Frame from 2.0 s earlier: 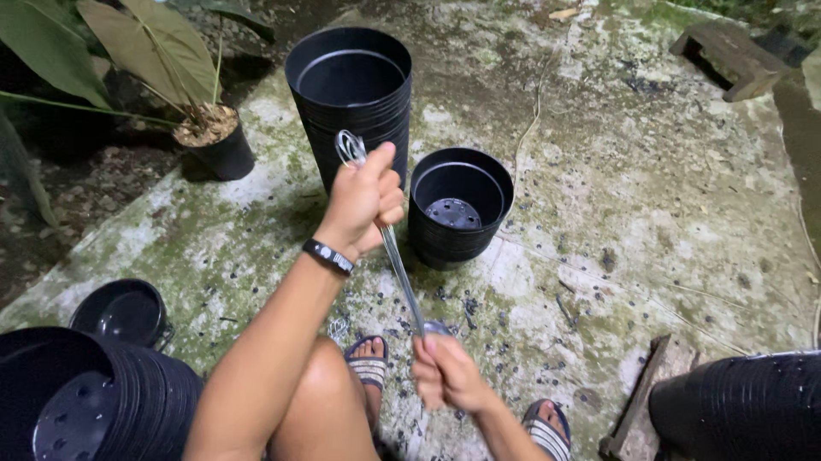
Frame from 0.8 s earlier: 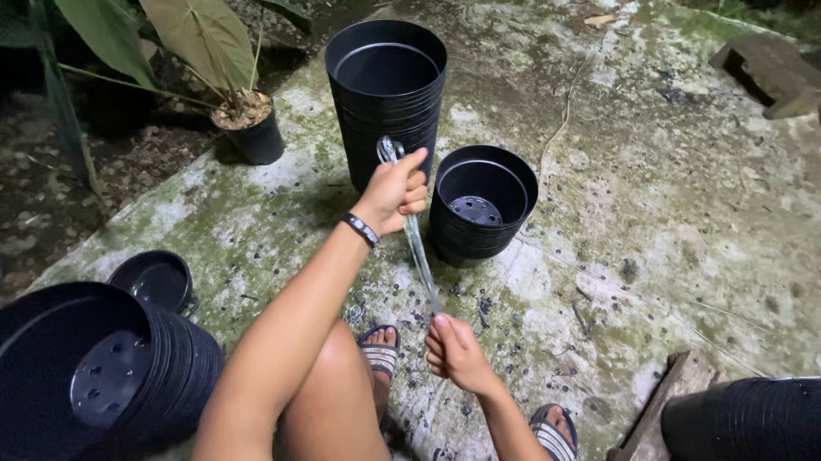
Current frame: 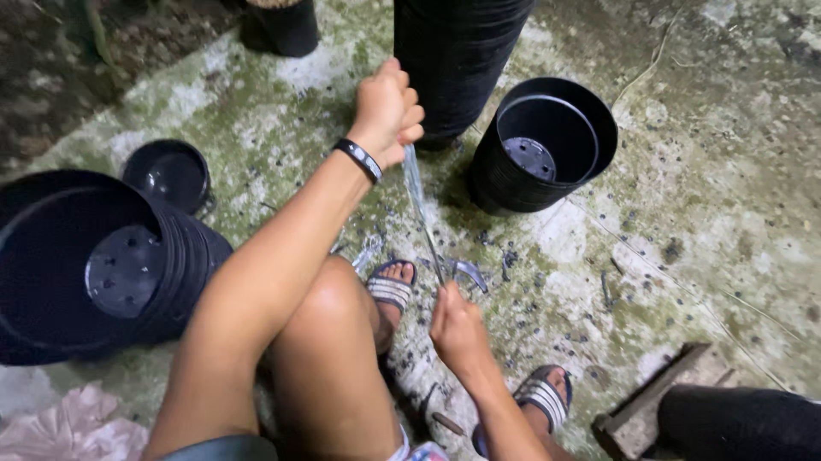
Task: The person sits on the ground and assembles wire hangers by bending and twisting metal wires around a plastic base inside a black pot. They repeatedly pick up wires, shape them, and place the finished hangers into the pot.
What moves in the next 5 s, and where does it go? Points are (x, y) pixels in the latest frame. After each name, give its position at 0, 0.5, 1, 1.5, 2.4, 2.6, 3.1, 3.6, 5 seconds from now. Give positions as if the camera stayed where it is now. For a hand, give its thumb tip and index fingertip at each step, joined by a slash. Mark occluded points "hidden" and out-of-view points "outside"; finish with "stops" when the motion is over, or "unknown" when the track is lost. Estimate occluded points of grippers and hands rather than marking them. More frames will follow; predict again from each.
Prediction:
bundle of looped metal wires: (418, 205) (442, 210) (520, 227) (514, 226) (472, 244) (475, 243) (576, 208) (624, 210) (472, 255)
small bundle of looped metal wires: (368, 252) (368, 252) (368, 252) (364, 254) (358, 256) (358, 238) (527, 130) hidden hidden
loose bundle of looped metal wires: hidden (369, 284) (369, 284) (369, 284) (369, 284) (369, 284) (369, 284) hidden (316, 259)
left hand: (395, 58)/(388, 97) (456, 74)/(435, 130) (551, 119)/(517, 169) (438, 139)/(472, 136) (352, 263)/(350, 257) (355, 254)/(352, 245) (540, 165)/(521, 164) (663, 223)/(629, 223) (345, 243)/(330, 231)
right hand: (441, 291)/(441, 301) (448, 284)/(451, 291) (531, 273)/(562, 243) (510, 256)/(504, 260) (474, 267)/(473, 274) (475, 267)/(473, 272) (552, 237)/(537, 242) (588, 242)/(607, 225) (473, 269)/(472, 280)

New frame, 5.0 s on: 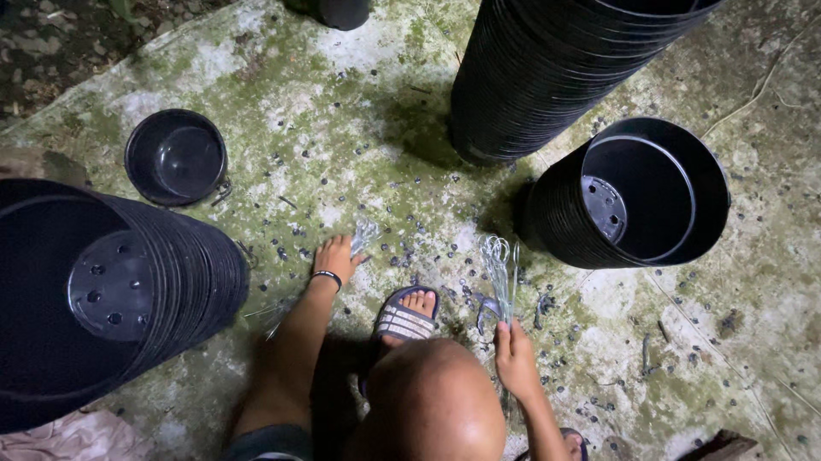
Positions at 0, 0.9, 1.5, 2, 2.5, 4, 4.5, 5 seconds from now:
bundle of looped metal wires: (504, 307) (529, 325) (745, 373) (724, 391) (679, 354) (628, 316) (608, 302) (639, 450)
loose bundle of looped metal wires: (328, 274) (364, 204) (694, 411) (643, 325) (650, 362) hidden hidden hidden
left hand: (363, 257)/(348, 241) (370, 179)/(377, 179) (669, 328)/(671, 309) (623, 253)/(614, 257) (637, 288)/(629, 292) (691, 351)/(668, 340) (655, 273)/(627, 297) (745, 393)/(682, 391)
right hand: (503, 326)/(499, 336) (524, 345)/(516, 351) (674, 346)/(676, 347) (666, 388)/(685, 390) (610, 347)/(621, 341) (604, 357)/(616, 338) (574, 373)/(596, 369) outside

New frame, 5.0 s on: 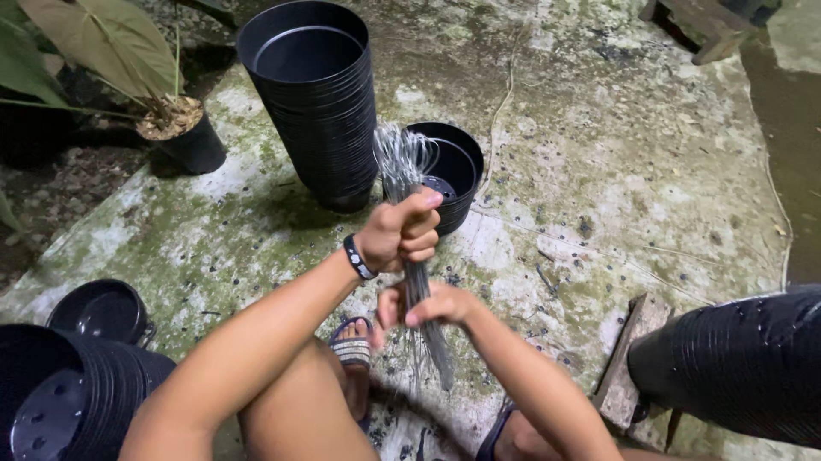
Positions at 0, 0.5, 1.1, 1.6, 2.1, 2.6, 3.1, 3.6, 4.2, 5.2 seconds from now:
bundle of looped metal wires: (416, 259) (363, 237) (370, 239) (410, 259) (523, 207) (547, 283) (488, 320) (510, 295) (486, 281) (529, 269)
left hand: (431, 194)/(410, 213) (365, 161)/(347, 191) (374, 172)/(363, 189) (438, 223)/(432, 226) (561, 196)/(586, 181) (569, 305)/(578, 249) (490, 330)/(491, 271) (547, 286)/(543, 269) (518, 245)/(510, 242) (504, 215)/(492, 196)
right hand: (411, 322)/(390, 321) (387, 313)/(399, 328) (388, 316)/(405, 332) (413, 316)/(414, 321) (499, 254)/(495, 233) (498, 287)/(513, 278) (476, 308)/(476, 312) (473, 307)/(473, 294) (464, 341)/(482, 356) (528, 312)/(527, 313)

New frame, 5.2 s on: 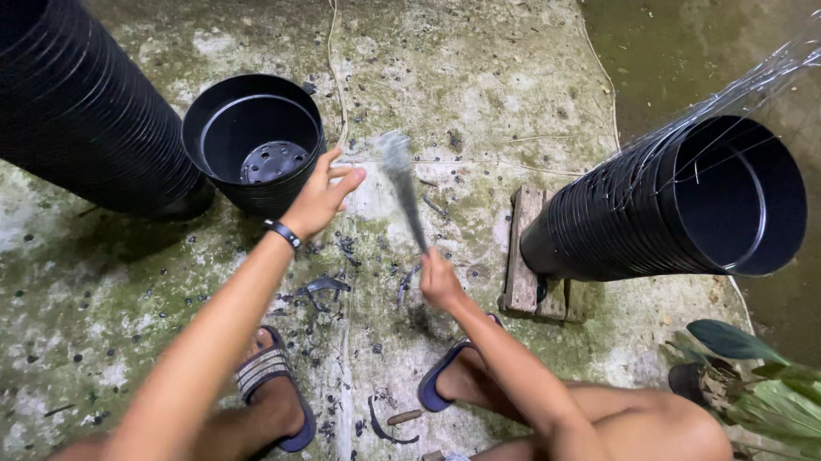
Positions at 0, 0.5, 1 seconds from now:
bundle of looped metal wires: (412, 214) (459, 251) (451, 248)
left hand: (356, 175)/(338, 152) (240, 391)/(239, 346) (255, 385)/(245, 340)
right hand: (425, 257)/(425, 258) (455, 281)/(460, 282) (426, 265)/(463, 255)

